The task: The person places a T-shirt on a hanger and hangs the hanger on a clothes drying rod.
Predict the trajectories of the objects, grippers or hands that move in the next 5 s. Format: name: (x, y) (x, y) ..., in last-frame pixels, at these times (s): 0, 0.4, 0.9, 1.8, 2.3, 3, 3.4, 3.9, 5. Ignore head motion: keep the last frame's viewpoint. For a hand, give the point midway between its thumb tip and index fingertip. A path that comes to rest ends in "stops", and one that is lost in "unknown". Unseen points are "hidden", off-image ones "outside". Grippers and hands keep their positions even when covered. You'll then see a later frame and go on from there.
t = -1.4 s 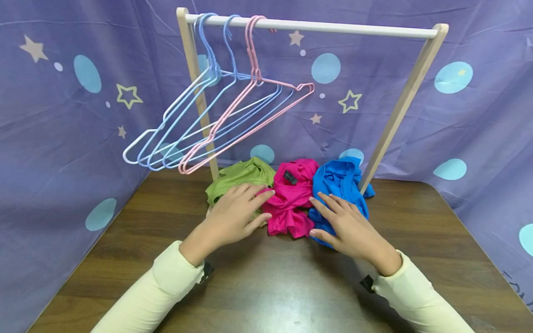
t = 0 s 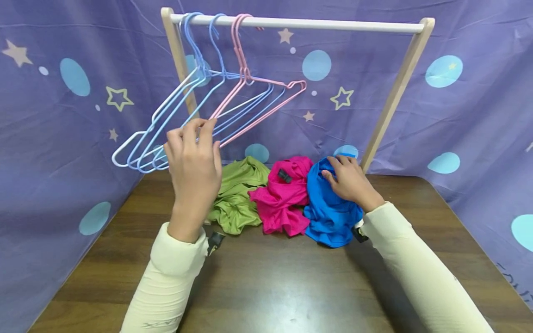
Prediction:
pink wire hanger: (245, 82) (245, 82) (246, 83) (251, 75) (262, 81) (281, 115) (281, 124) (288, 128) (300, 120)
blue T-shirt: (332, 203) (332, 203) (332, 203) (332, 203) (332, 203) (315, 203) (307, 200) (307, 195) (297, 195)
left hand: (210, 130) (194, 129) (193, 130) (193, 126) (198, 129) (208, 150) (208, 153) (217, 157) (236, 164)
right hand: (320, 165) (324, 162) (327, 164) (330, 166) (331, 166) (330, 163) (330, 153) (329, 139) (333, 129)

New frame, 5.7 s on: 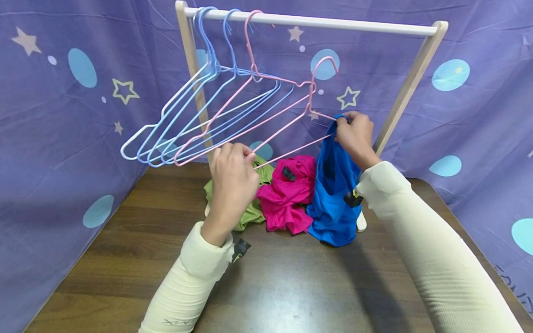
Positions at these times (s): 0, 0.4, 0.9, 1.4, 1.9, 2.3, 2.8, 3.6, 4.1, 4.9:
pink wire hanger: (309, 113) (310, 111) (313, 110) (312, 109) (312, 106) (310, 104) (316, 103) (322, 103) (325, 102) (331, 103)
blue T-shirt: (335, 187) (334, 186) (333, 183) (329, 182) (326, 181) (324, 179) (324, 181) (327, 182) (330, 182) (331, 184)
left hand: (247, 157) (249, 156) (254, 157) (255, 157) (256, 157) (257, 156) (260, 151) (303, 177) (306, 178) (307, 199)
right hand: (333, 118) (330, 112) (323, 109) (315, 109) (308, 107) (305, 103) (311, 107) (318, 109) (321, 107) (327, 110)

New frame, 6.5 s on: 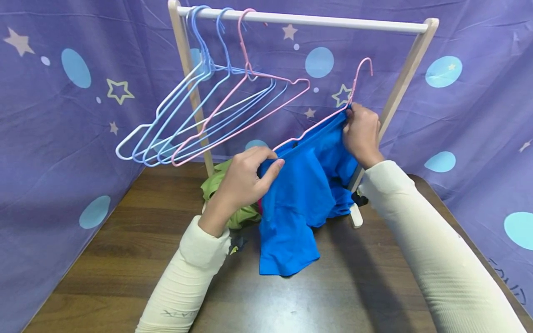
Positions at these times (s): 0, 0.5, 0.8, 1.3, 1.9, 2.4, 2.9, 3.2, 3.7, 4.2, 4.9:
pink wire hanger: (348, 105) (341, 109) (338, 111) (342, 108) (343, 108) (336, 112) (322, 113) (328, 110) (340, 105) (337, 104) (328, 107)
blue T-shirt: (301, 190) (302, 191) (302, 192) (300, 190) (297, 191) (295, 194) (294, 192) (294, 190) (294, 183) (294, 180) (299, 179)
left hand: (275, 163) (279, 168) (281, 167) (267, 163) (263, 163) (261, 163) (264, 162) (262, 158) (252, 151) (257, 141) (275, 135)
right hand: (343, 115) (336, 116) (333, 116) (336, 112) (337, 115) (331, 119) (319, 115) (323, 114) (334, 112) (331, 113) (323, 115)

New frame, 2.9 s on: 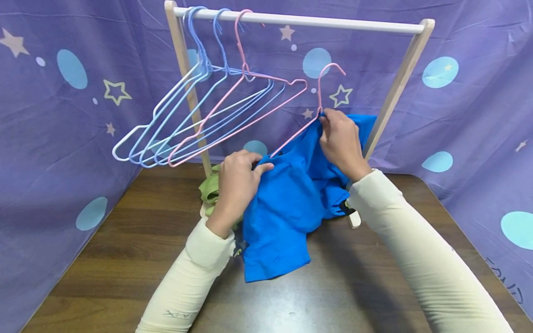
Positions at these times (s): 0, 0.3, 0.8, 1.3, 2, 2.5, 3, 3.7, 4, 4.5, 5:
pink wire hanger: (320, 114) (326, 110) (337, 106) (334, 105) (326, 107) (320, 110) (313, 117) (312, 126) (312, 126) (311, 129) (314, 130)
blue T-shirt: (291, 192) (292, 191) (291, 184) (292, 180) (297, 179) stops
left hand: (262, 162) (259, 158) (249, 152) (255, 141) (272, 136) (278, 132) (272, 138) (269, 145) stops
right hand: (316, 116) (321, 115) (331, 112) (328, 113) (321, 115) (314, 117) (309, 118) (314, 128) (318, 128) (323, 133) (329, 135)

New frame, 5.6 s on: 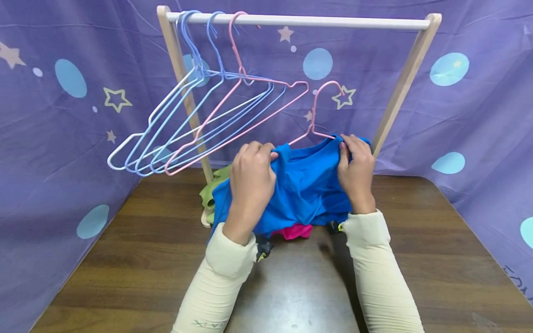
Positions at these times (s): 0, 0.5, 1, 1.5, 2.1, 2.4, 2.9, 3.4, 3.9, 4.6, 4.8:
pink wire hanger: (311, 131) (303, 132) (299, 133) (294, 127) (296, 128) (293, 127) (302, 133) (307, 135) (308, 136) (311, 135) (313, 134)
blue T-shirt: (298, 187) (293, 186) (289, 186) (285, 185) (286, 184) (286, 184) (288, 189) (286, 191) (280, 191) (276, 191) (275, 191)
left hand: (261, 151) (259, 149) (254, 149) (249, 146) (249, 146) (249, 146) (257, 150) (259, 156) (237, 170) (223, 170) (220, 168)
right hand: (336, 138) (337, 142) (343, 142) (338, 136) (342, 136) (342, 133) (316, 137) (316, 141) (317, 141) (319, 141) (321, 140)

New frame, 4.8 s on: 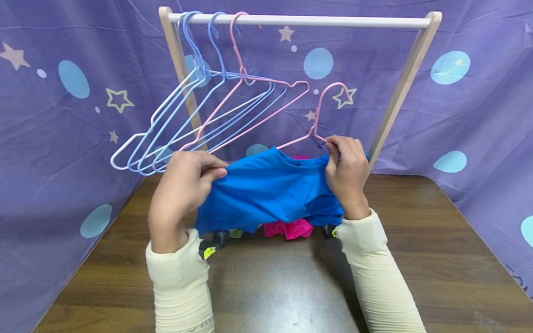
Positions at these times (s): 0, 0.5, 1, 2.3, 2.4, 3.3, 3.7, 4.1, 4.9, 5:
left hand: (221, 168) (210, 164) (201, 169) (211, 169) (212, 170) (240, 162) (240, 161) (239, 161) (243, 165) (244, 167)
right hand: (322, 139) (326, 138) (328, 137) (322, 139) (323, 139) (318, 140) (318, 138) (314, 141) (305, 140) (307, 141)

